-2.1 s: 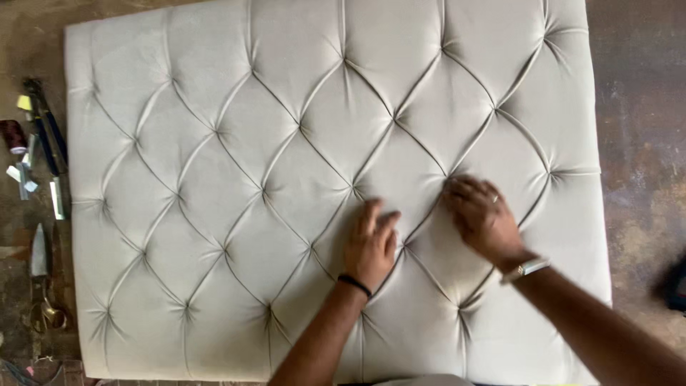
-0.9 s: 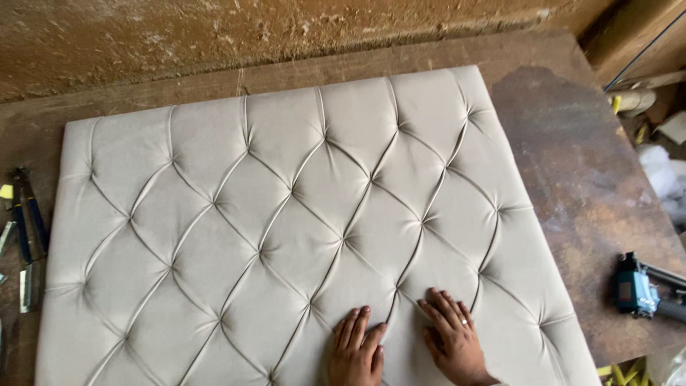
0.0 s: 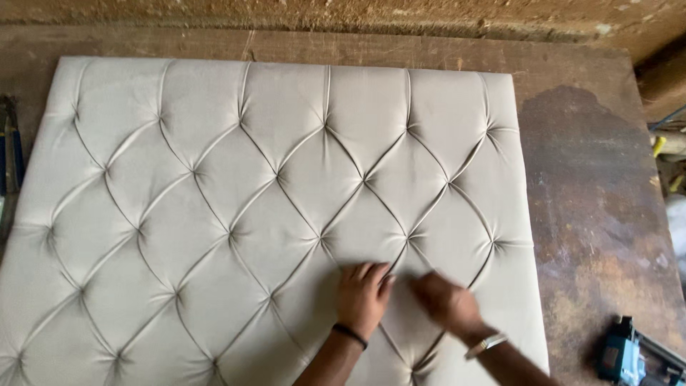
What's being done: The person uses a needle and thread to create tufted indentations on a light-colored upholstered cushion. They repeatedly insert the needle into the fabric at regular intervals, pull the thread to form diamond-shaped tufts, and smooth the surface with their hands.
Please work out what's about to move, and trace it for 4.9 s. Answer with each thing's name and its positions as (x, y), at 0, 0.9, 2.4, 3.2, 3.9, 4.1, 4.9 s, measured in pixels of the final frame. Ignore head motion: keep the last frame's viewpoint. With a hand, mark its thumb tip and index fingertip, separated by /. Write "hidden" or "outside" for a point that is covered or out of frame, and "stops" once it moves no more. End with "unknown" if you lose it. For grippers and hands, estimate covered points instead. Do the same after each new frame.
left hand: (393, 275)/(386, 262) (402, 217)/(398, 217) (409, 200)/(404, 204) (439, 176)/(431, 178) (429, 177)/(425, 176) stops
right hand: (418, 290)/(417, 283) (415, 220)/(413, 214) (429, 191)/(426, 184) (438, 168)/(437, 162) (439, 177)/(437, 166) (438, 175)/(435, 165) (442, 166)/(440, 160)

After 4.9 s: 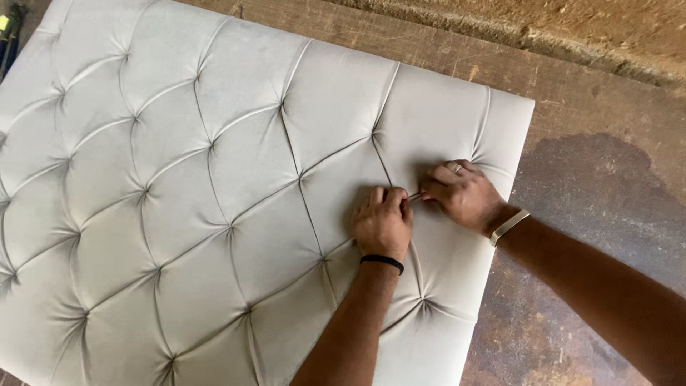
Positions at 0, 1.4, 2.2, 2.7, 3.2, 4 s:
left hand: (404, 200)/(402, 200) (411, 206)/(401, 203) (432, 195)/(419, 195) (412, 213)/(401, 195) (306, 274)/(295, 238) (355, 314)/(351, 307)
right hand: (425, 197)/(425, 189) (447, 181)/(447, 171) (450, 182)/(451, 175) (450, 174)/(460, 164) (448, 187)/(456, 178) (355, 343)/(359, 341)

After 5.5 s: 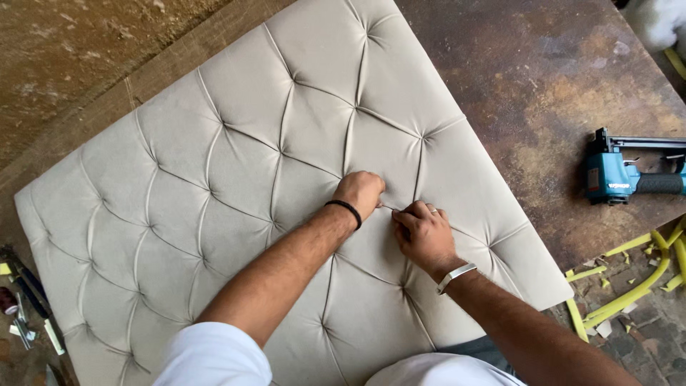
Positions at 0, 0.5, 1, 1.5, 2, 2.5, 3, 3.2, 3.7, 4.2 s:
left hand: (378, 199)/(377, 194) (382, 198)/(379, 199) (372, 193)/(374, 192) (357, 182)/(357, 178) (358, 178)/(359, 178) (399, 199)/(400, 201) (386, 222)/(395, 203) (387, 245)/(383, 213) (382, 296)/(372, 265) (304, 248)/(303, 232)
right hand: (400, 228)/(395, 216) (399, 215)/(399, 206) (397, 204)/(400, 196) (378, 189)/(385, 186) (377, 187)/(384, 184) (410, 208)/(413, 201) (414, 226)/(413, 214) (448, 257)/(474, 218) (376, 245)/(383, 199) (369, 255)/(358, 239)

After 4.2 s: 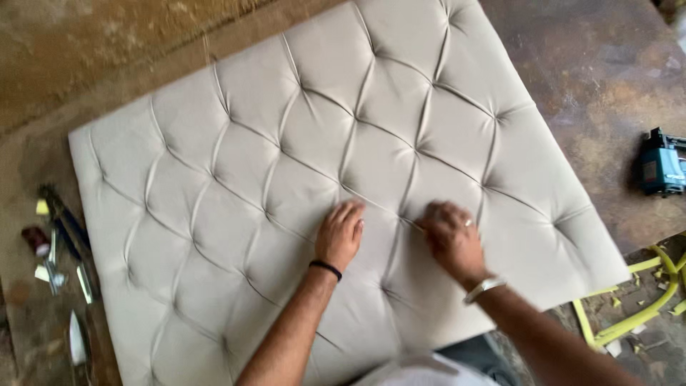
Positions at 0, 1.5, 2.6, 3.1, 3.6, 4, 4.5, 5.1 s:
left hand: (361, 221)/(362, 206) (377, 202)/(377, 203) (361, 194)/(359, 194) (392, 211)/(388, 212) (383, 221)/(392, 209) (406, 231)/(412, 222) (430, 229)/(429, 234) (428, 235)/(429, 229)
right hand: (427, 233)/(419, 216) (385, 212)/(389, 207) (377, 209)/(378, 204) (402, 217)/(405, 214) (399, 221)/(405, 220) (462, 252)/(462, 249) (450, 246)/(453, 244) (440, 245)/(450, 238)

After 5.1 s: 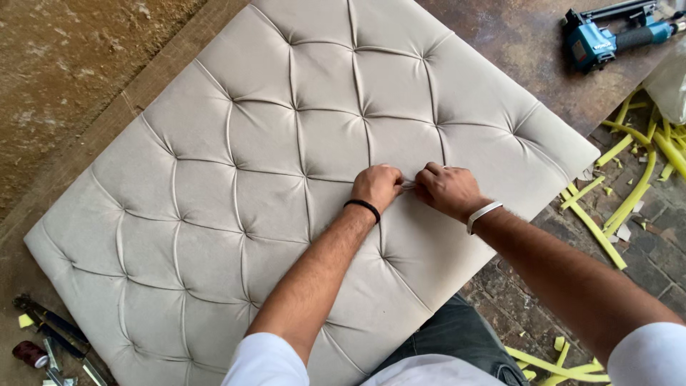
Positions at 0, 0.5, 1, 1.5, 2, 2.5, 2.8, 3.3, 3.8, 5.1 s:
left hand: (401, 187)/(400, 182) (376, 187)/(379, 179) (380, 189)/(382, 183) (376, 184)/(373, 180) (376, 186)/(375, 186) (423, 193)/(419, 195) (424, 191)/(421, 195) (407, 245)/(401, 211) (322, 289)/(294, 263) (282, 288)/(255, 270)
right hand: (416, 192)/(423, 182) (400, 188)/(402, 181) (392, 186)/(398, 178) (391, 185)/(395, 179) (391, 194)/(393, 185) (443, 199)/(442, 194) (435, 202)/(441, 195) (435, 200)/(434, 176) (378, 265)/(385, 216) (352, 290)/(358, 238)

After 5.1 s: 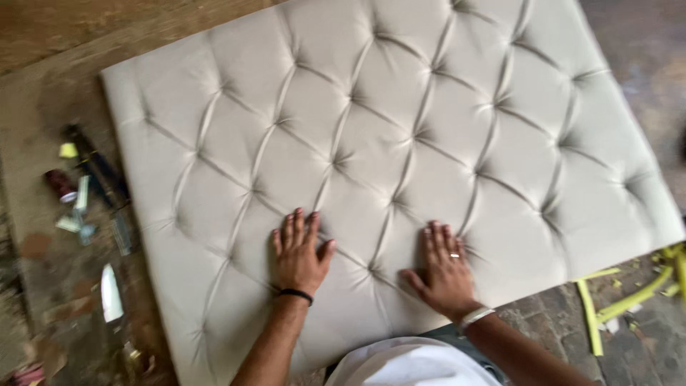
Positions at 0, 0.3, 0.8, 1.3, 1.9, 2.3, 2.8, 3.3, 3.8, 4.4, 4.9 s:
left hand: (333, 241)/(314, 213) (332, 240)/(314, 212) (328, 235)/(313, 208) (318, 235)/(312, 214) (314, 233)/(308, 214) (359, 191)/(359, 187) (369, 195)/(362, 193) (363, 190)/(365, 192) (373, 196)/(371, 193) (375, 200)/(376, 203) (380, 201)/(377, 201)
right hand: (405, 272)/(431, 227) (392, 260)/(413, 216) (388, 254)/(408, 209) (388, 255)/(407, 210) (364, 206)/(365, 184) (373, 213)/(373, 204) (378, 202)/(384, 204) (378, 196)/(386, 193) (384, 213)/(383, 207) (390, 232)/(393, 217) (389, 214)/(392, 208)

